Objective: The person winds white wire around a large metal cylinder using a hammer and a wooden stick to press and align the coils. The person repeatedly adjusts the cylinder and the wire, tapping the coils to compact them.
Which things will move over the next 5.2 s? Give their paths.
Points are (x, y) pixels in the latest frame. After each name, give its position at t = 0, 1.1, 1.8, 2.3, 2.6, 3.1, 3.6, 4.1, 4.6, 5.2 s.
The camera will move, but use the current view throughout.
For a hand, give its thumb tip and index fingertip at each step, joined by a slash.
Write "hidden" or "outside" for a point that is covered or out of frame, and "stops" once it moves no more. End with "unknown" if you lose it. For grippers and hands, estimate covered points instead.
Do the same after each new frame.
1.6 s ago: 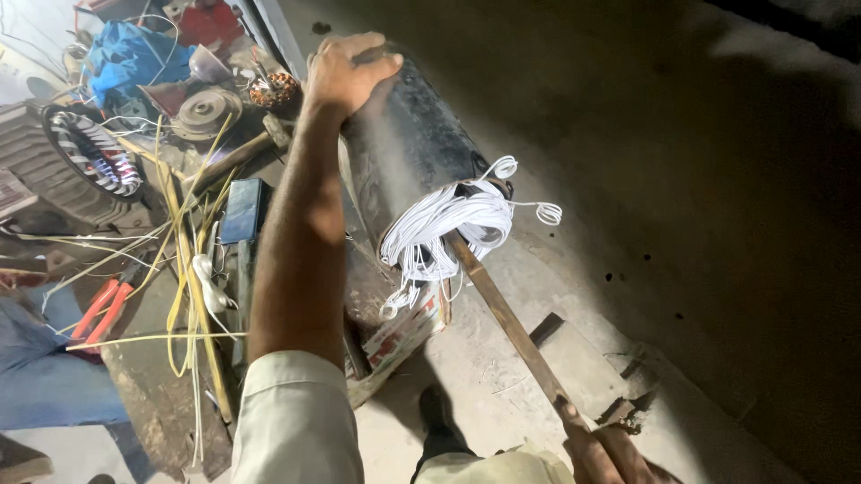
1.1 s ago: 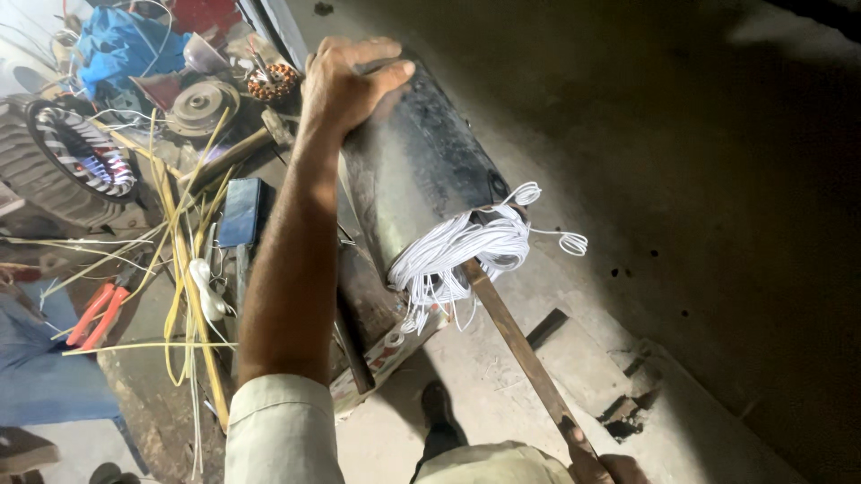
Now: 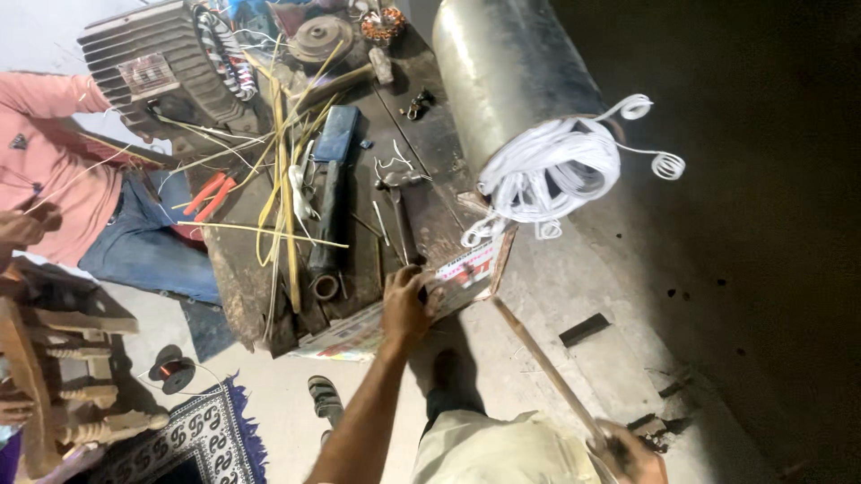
wooden stick: (552, 374) (464, 156) stops
large metal cylinder: (518, 74) (518, 74) (518, 74) (518, 74) (518, 74) (518, 74) (513, 66) (516, 74) (523, 85) (543, 59)
white wire coils: (552, 172) (552, 172) (569, 175) (569, 174) (568, 172) (572, 172) (580, 178) (614, 174) (528, 212) (549, 173)
left hand: (437, 292)/(430, 275) (438, 248)/(437, 228) (488, 231)/(480, 219) (499, 247)/(491, 221) (498, 242)/(493, 235) (493, 240)/(488, 194) (569, 182)/(611, 111) (607, 150)/(628, 124) (528, 176)/(520, 152) (505, 204)/(488, 156)
right hand: (596, 444)/(603, 424) (577, 282)/(584, 284) (505, 248)/(512, 246) (519, 249)/(525, 240) (533, 253)/(538, 251) (498, 313)/(507, 268) (575, 196)/(641, 153) (594, 176)/(614, 147) (563, 165)/(569, 124) (615, 197)/(639, 150)

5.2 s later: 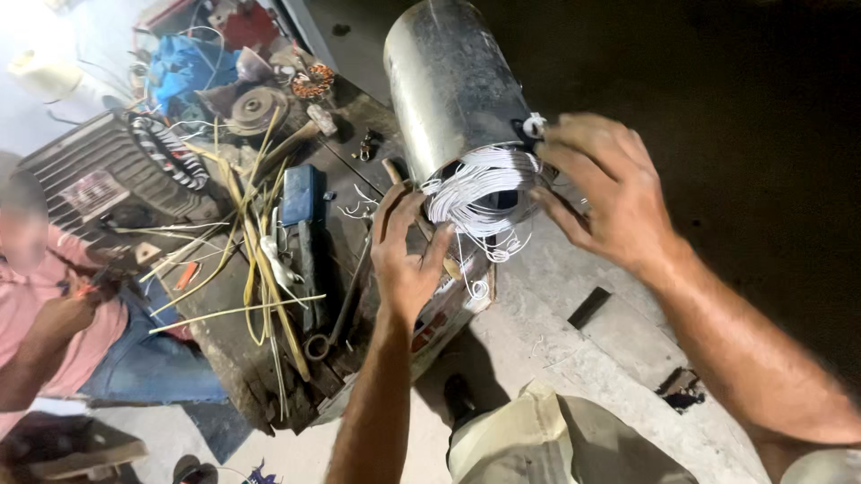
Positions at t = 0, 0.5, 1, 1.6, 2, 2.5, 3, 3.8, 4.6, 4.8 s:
white wire coils: (484, 191) (484, 191) (484, 191) (481, 182) (485, 192) (480, 190) (473, 172) (460, 178) (481, 183) (481, 186)
left hand: (448, 228)/(417, 190) (430, 197)/(425, 192) (449, 262)/(448, 244) (466, 262)/(463, 240) (472, 236)/(467, 231) (489, 259)/(476, 222) (468, 227)/(460, 217) (465, 234)/(453, 233) (495, 243)/(482, 232) (487, 247)/(479, 234)
right hand: (535, 198)/(539, 153) (561, 272)/(561, 253) (543, 278)/(549, 256) (530, 247)/(523, 232) (530, 248)/(535, 236) (543, 268)/(530, 245) (530, 221)/(521, 214) (525, 237)/(513, 235) (526, 236)/(516, 229) (524, 235)/(510, 222)

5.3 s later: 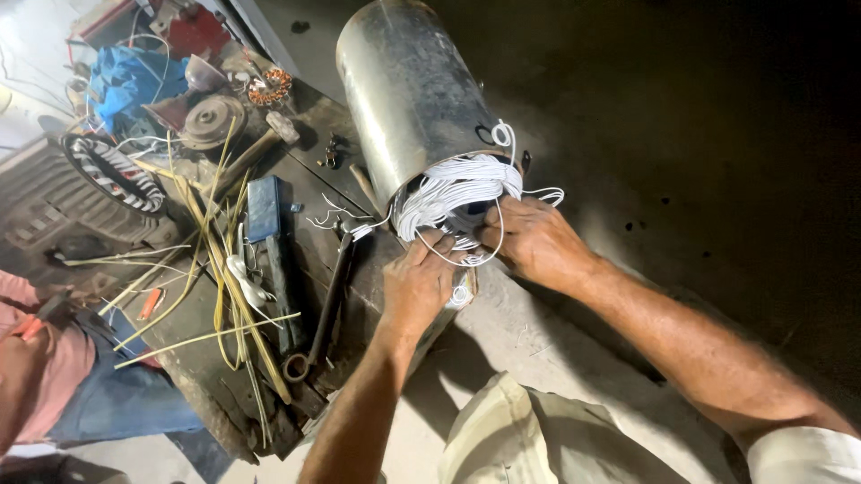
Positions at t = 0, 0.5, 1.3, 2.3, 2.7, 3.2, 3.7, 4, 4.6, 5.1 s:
white wire coils: (459, 195) (461, 189) (462, 187) (465, 181) (469, 180) (472, 179) (477, 181) (482, 189) (481, 188) (466, 181)
left hand: (456, 258)/(455, 248) (461, 258)/(451, 240) (453, 269)/(448, 257) (447, 260)/(446, 243) (451, 262)/(449, 248) (452, 262)/(446, 245) (449, 262)/(443, 239) (450, 266)/(446, 243) (453, 263)/(448, 232) (437, 284)/(441, 261)
right hand: (500, 251)/(489, 238) (507, 256)/(484, 230) (487, 266)/(475, 253) (489, 263)/(488, 257) (483, 265)/(495, 255) (499, 261)/(495, 238) (518, 250)/(480, 236) (502, 252)/(479, 234) (491, 260)/(478, 233) (507, 249)/(499, 239)

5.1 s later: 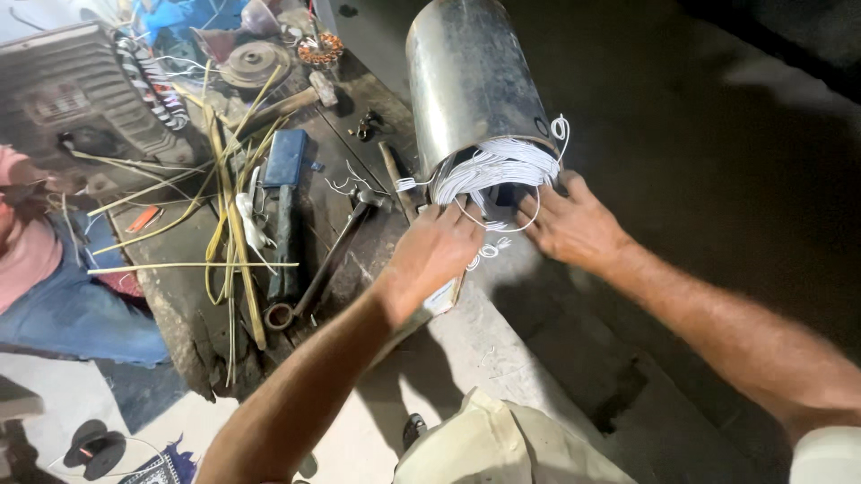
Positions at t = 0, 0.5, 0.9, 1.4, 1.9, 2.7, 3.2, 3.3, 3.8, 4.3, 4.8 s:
large metal cylinder: (474, 81) (474, 81) (474, 81) (474, 81) (474, 81) (474, 81) (474, 81) (474, 81) (485, 61) (496, 61) (490, 75)
white wire coils: (495, 175) (485, 175) (482, 190) (486, 170) (486, 170) (486, 170) (486, 170) (479, 162) (468, 154) (458, 156) (468, 147)
left hand: (462, 239)/(470, 221) (469, 243)/(474, 234) (474, 242)/(476, 232) (457, 277)/(463, 254) (399, 469)/(398, 452) (437, 417)/(435, 402) (477, 200)/(408, 168) (473, 185)/(408, 138) (466, 178)/(427, 138) (469, 164)/(447, 151) (471, 213)/(450, 197)
right hand: (532, 224)/(527, 214) (534, 224)/(525, 216) (526, 243)/(519, 232) (506, 307)/(504, 294) (526, 349)/(519, 339) (522, 391)/(548, 384) (556, 252)/(539, 228) (549, 236)/(528, 213) (540, 222)/(537, 211) (540, 223)/(544, 216) (551, 229)/(539, 200)

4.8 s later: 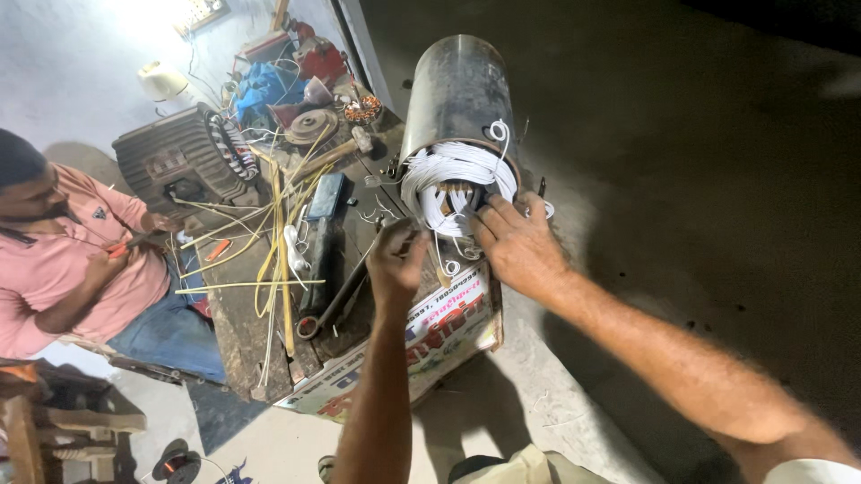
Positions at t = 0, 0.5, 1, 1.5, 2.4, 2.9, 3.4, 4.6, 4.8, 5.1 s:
white wire coils: (459, 184) (473, 196) (485, 212) (492, 222) (492, 226) (488, 227) (484, 232) (475, 230) stops
left hand: (425, 233)/(413, 221) (418, 234)/(424, 233) (416, 240)/(414, 237) (419, 248)/(416, 246) (423, 248)/(417, 245) (422, 248)/(412, 244) (425, 251)/(413, 248) (441, 266)/(451, 251) stops
right hand: (488, 241)/(475, 216) (465, 251)/(452, 235) (465, 285)/(455, 275) (486, 251)/(493, 251) (465, 267)/(464, 250) (480, 277)/(476, 262) (478, 266)/(478, 269) (485, 275)/(479, 257) (478, 263)/(462, 239) (479, 267)/(459, 242)

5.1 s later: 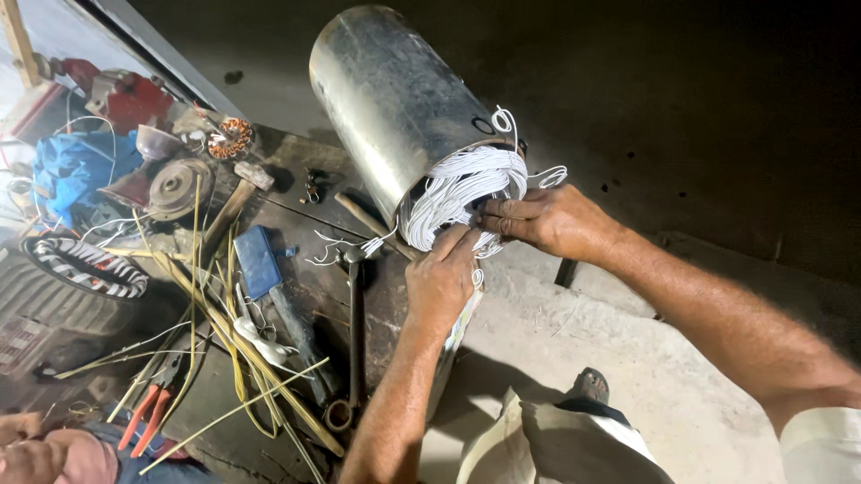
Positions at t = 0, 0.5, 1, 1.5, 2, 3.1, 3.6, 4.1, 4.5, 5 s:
large metal cylinder: (398, 97) (398, 97) (398, 97) (398, 97) (421, 78) (434, 74) (404, 106) (418, 106) (411, 105) (389, 94)
white wire coils: (464, 195) (466, 196) (459, 183) (485, 179) (484, 186) (485, 182) (475, 183) (493, 166) (493, 176) (507, 171)
left hand: (469, 253)/(474, 233) (465, 252)/(476, 231) (487, 262)/(475, 230) (474, 219)/(401, 229) (447, 199)/(413, 208) (472, 241)/(423, 236) (455, 264)/(394, 238) (432, 285)/(396, 251) (402, 267)/(377, 241) (479, 193)/(478, 109)
right hand: (515, 232)/(479, 219) (499, 226)/(486, 218) (534, 234)/(519, 219) (524, 186)/(554, 126) (536, 176)/(559, 128) (568, 232)/(569, 226) (521, 187)/(548, 127) (522, 146)/(547, 133) (522, 160)/(541, 129) (526, 164)/(514, 112)

